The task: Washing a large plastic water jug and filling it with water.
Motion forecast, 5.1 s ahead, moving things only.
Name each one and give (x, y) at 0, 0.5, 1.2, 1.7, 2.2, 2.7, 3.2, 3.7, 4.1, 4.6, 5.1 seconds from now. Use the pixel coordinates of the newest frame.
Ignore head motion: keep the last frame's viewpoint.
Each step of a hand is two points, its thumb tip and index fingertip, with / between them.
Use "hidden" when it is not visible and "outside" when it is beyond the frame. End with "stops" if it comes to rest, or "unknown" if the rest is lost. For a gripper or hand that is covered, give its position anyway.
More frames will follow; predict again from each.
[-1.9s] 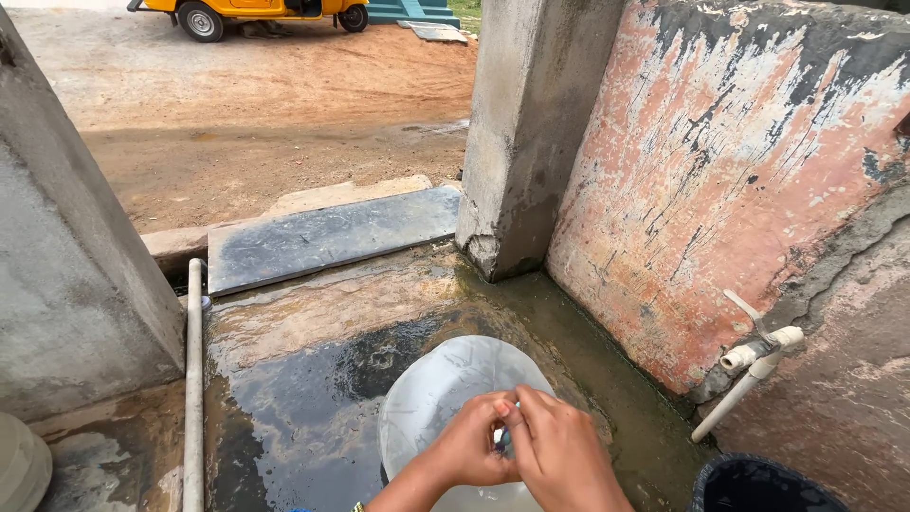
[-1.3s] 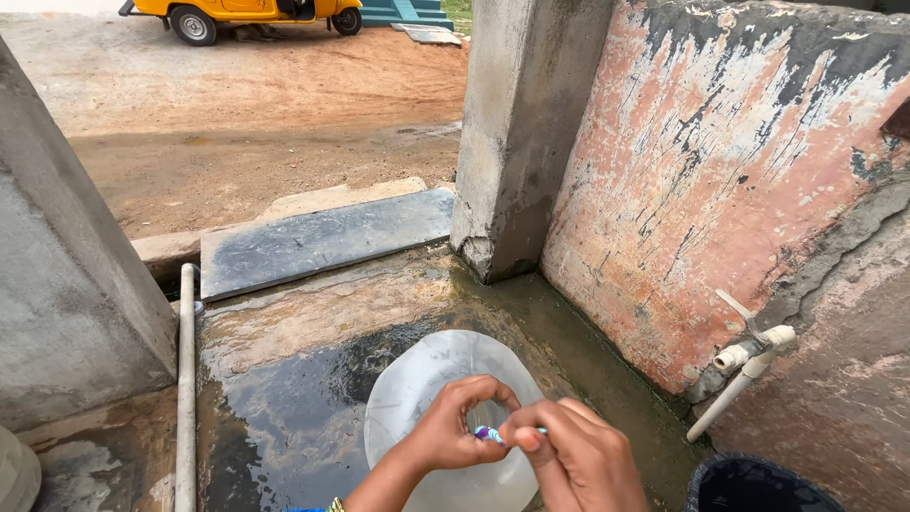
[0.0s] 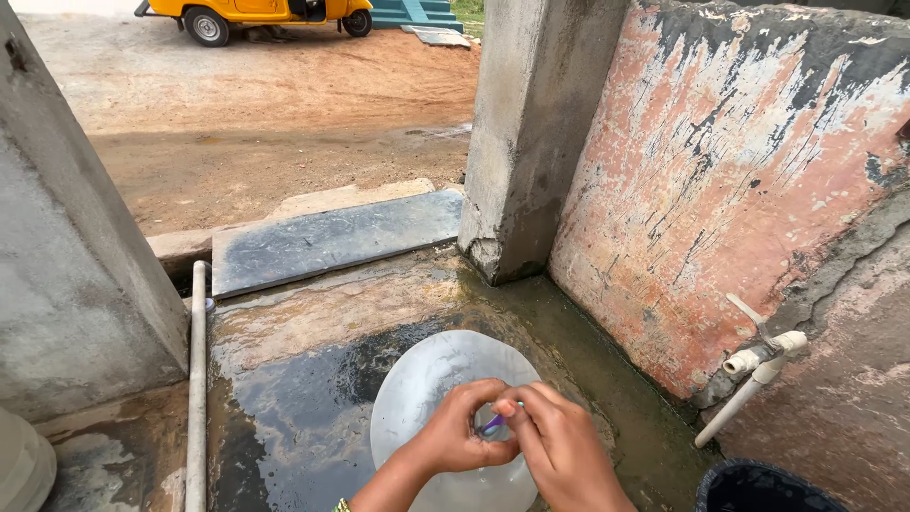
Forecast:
large translucent water jug with blue tap: (458, 424) (456, 424) (471, 422) (467, 417) (468, 418) (475, 418) (461, 417) (463, 422) (465, 423) (479, 421) (482, 419)
purple and light blue toothbrush: (499, 420) (523, 443) (498, 424) (542, 420) (521, 424) (514, 416) (511, 414) (535, 418) (524, 423) (510, 416) (501, 422)
left hand: (513, 443)/(513, 413) (515, 460)/(518, 424) (501, 461)/(517, 407) (522, 444)/(516, 406) (519, 443)/(517, 404) (526, 450)/(521, 400) (507, 449)/(521, 375) (525, 447)/(522, 408) (522, 445)/(521, 402) (526, 432)/(510, 379) (526, 433)/(521, 407)
right hand: (511, 405)/(509, 407) (550, 410)/(546, 428) (497, 403)/(504, 409) (562, 398)/(548, 408) (543, 401)/(541, 418) (528, 391)/(528, 407) (514, 397)/(515, 405) (554, 390)/(550, 390) (542, 398)/(538, 408) (514, 397)/(519, 400) (503, 405)/(511, 406)

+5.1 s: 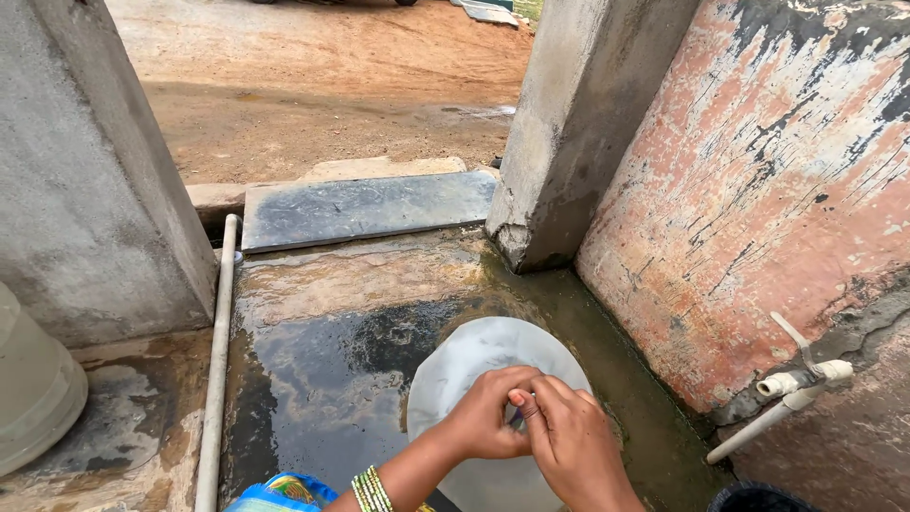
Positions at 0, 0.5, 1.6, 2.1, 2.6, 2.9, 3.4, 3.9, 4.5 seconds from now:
large translucent water jug with blue tap: (500, 408) (498, 409) (473, 412) (449, 408) (430, 404) (452, 402) (467, 404) (468, 394) (448, 385)
purple and light blue toothbrush: (520, 414) (521, 418) outside hidden hidden hidden hidden hidden hidden
blue scrub pad: hidden hidden outside outside outside outside outside (594, 407) (508, 353)
left hand: (545, 428)/(541, 401) (546, 434)/(539, 405) (465, 418)/(470, 381) unknown
right hand: (525, 397)/(531, 399) (526, 397)/(532, 404) outside outside outside outside outside (599, 403)/(608, 400) (507, 362)/(516, 343)

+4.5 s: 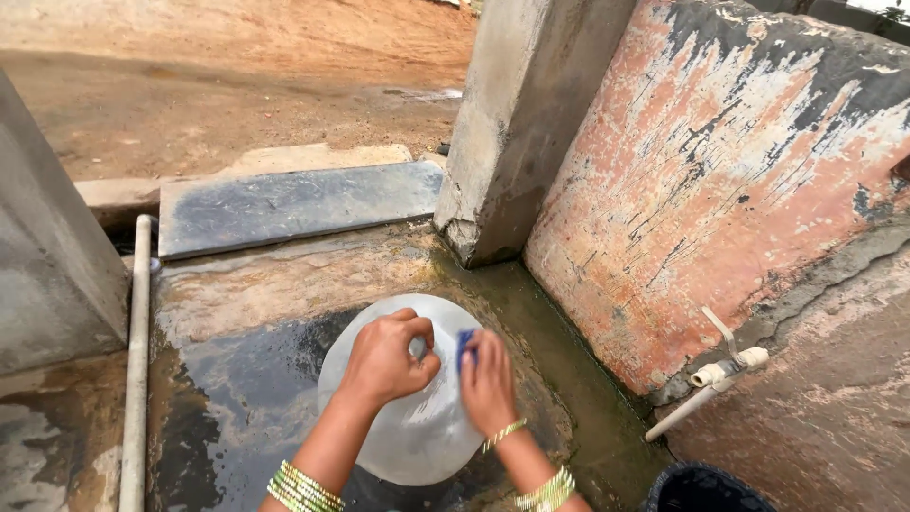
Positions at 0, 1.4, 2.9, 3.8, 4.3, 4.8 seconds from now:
blue scrub pad: (466, 348) (502, 371) (497, 415) (502, 403) (509, 398) (477, 362)
left hand: (429, 358)/(423, 353) (409, 353)/(410, 348) (335, 316)/(320, 315) (324, 315)/(303, 318) (324, 313)/(303, 313) (340, 307)/(325, 305)
right hand: (466, 358)/(473, 338) (509, 368)/(495, 367) (495, 411)/(496, 407) (510, 393)/(502, 406) (509, 399)/(516, 399) (482, 376)/(478, 352)

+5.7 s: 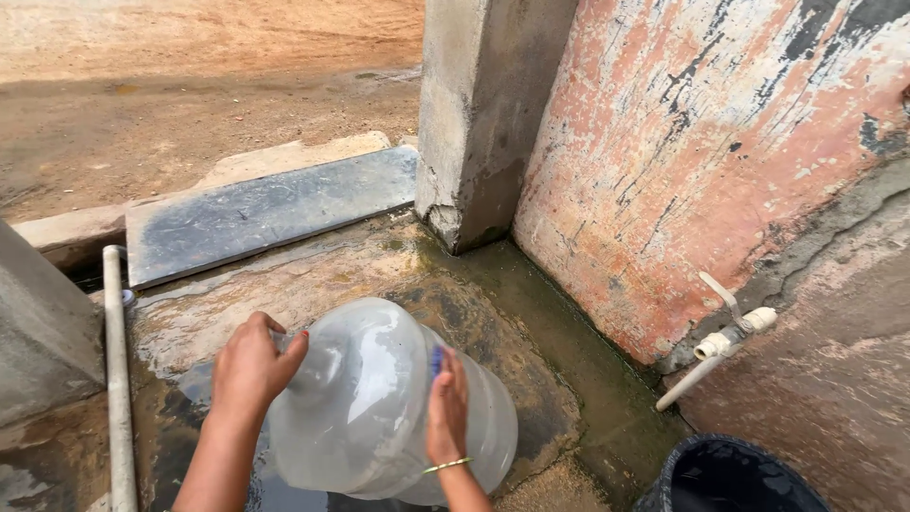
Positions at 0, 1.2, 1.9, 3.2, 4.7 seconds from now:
large translucent water jug with blue tap: (388, 402) (397, 404) (407, 407) (405, 392) (399, 404)
blue scrub pad: (438, 363) (526, 406) hidden (498, 390) (414, 323)
left hand: (307, 338)/(278, 332) (302, 337)/(275, 336) (317, 344)/(298, 336) (321, 335)/(293, 329) (365, 348)/(349, 336)
right hand: (447, 375)/(447, 350) (522, 396)/(527, 393) (524, 380)/(530, 379) (495, 383)/(503, 383) (410, 345)/(407, 319)

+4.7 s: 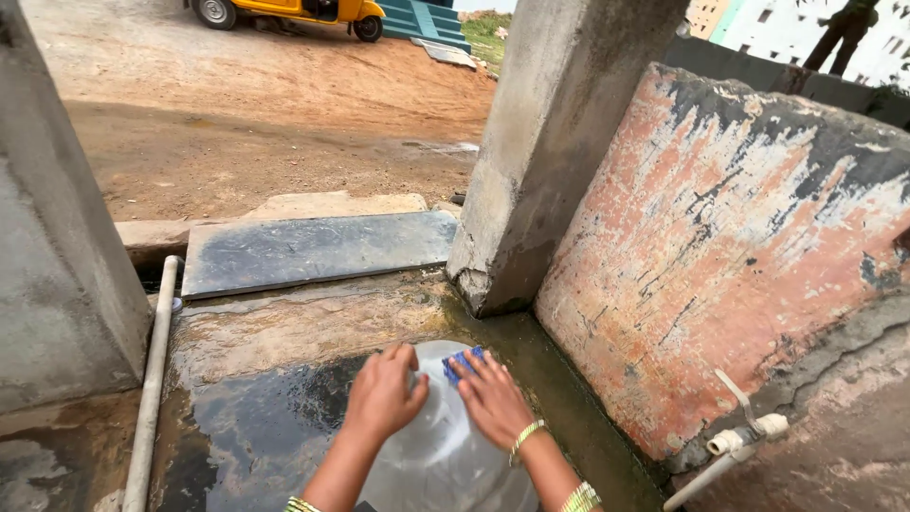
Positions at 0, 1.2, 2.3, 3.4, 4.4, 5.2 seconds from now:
blue scrub pad: (462, 364) (503, 404) (508, 421) (551, 466) (547, 458) (517, 427)
left hand: (424, 377)/(411, 365) (406, 375)/(395, 365) (392, 381)/(379, 375) (375, 376)/(354, 363) (381, 373)/(359, 359) (388, 371)/(364, 360)
right hand: (458, 383)/(454, 360) (492, 427)/(514, 397) (508, 447)/(513, 416) (579, 456)/(563, 462) (530, 461)/(547, 453) (515, 444)/(520, 425)

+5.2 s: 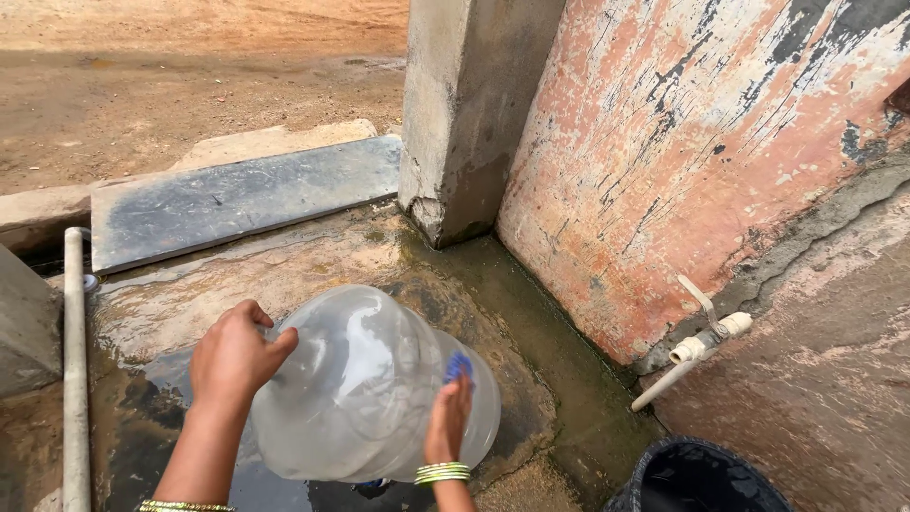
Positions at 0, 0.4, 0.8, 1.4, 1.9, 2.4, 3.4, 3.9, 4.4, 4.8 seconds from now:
large translucent water jug with blue tap: (370, 387) (374, 393) (376, 379) (386, 360) (376, 371) (346, 373) (354, 376) (343, 375) (344, 381) (344, 385)
blue scrub pad: (458, 370) (509, 405) (450, 364) (475, 361) (479, 409) (455, 370) (354, 404) (401, 398) (344, 409) (442, 376)
left hand: (292, 337)/(264, 327) (294, 341)/(266, 311) (307, 327)/(271, 309) (313, 323)/(285, 291) (330, 327)/(307, 319) (293, 314)/(277, 308) (330, 324)/(314, 316) (320, 322)/(306, 314) (285, 314)/(269, 305) (274, 324)/(261, 314)
right hand: (453, 391)/(464, 365) (505, 411)/(504, 396) (442, 393)/(463, 360) (468, 385)/(482, 360) (511, 396)/(480, 392) (455, 370)/(461, 359) (359, 412)/(350, 383) (400, 400)/(393, 383) (315, 443)/(334, 394) (447, 382)/(449, 362)

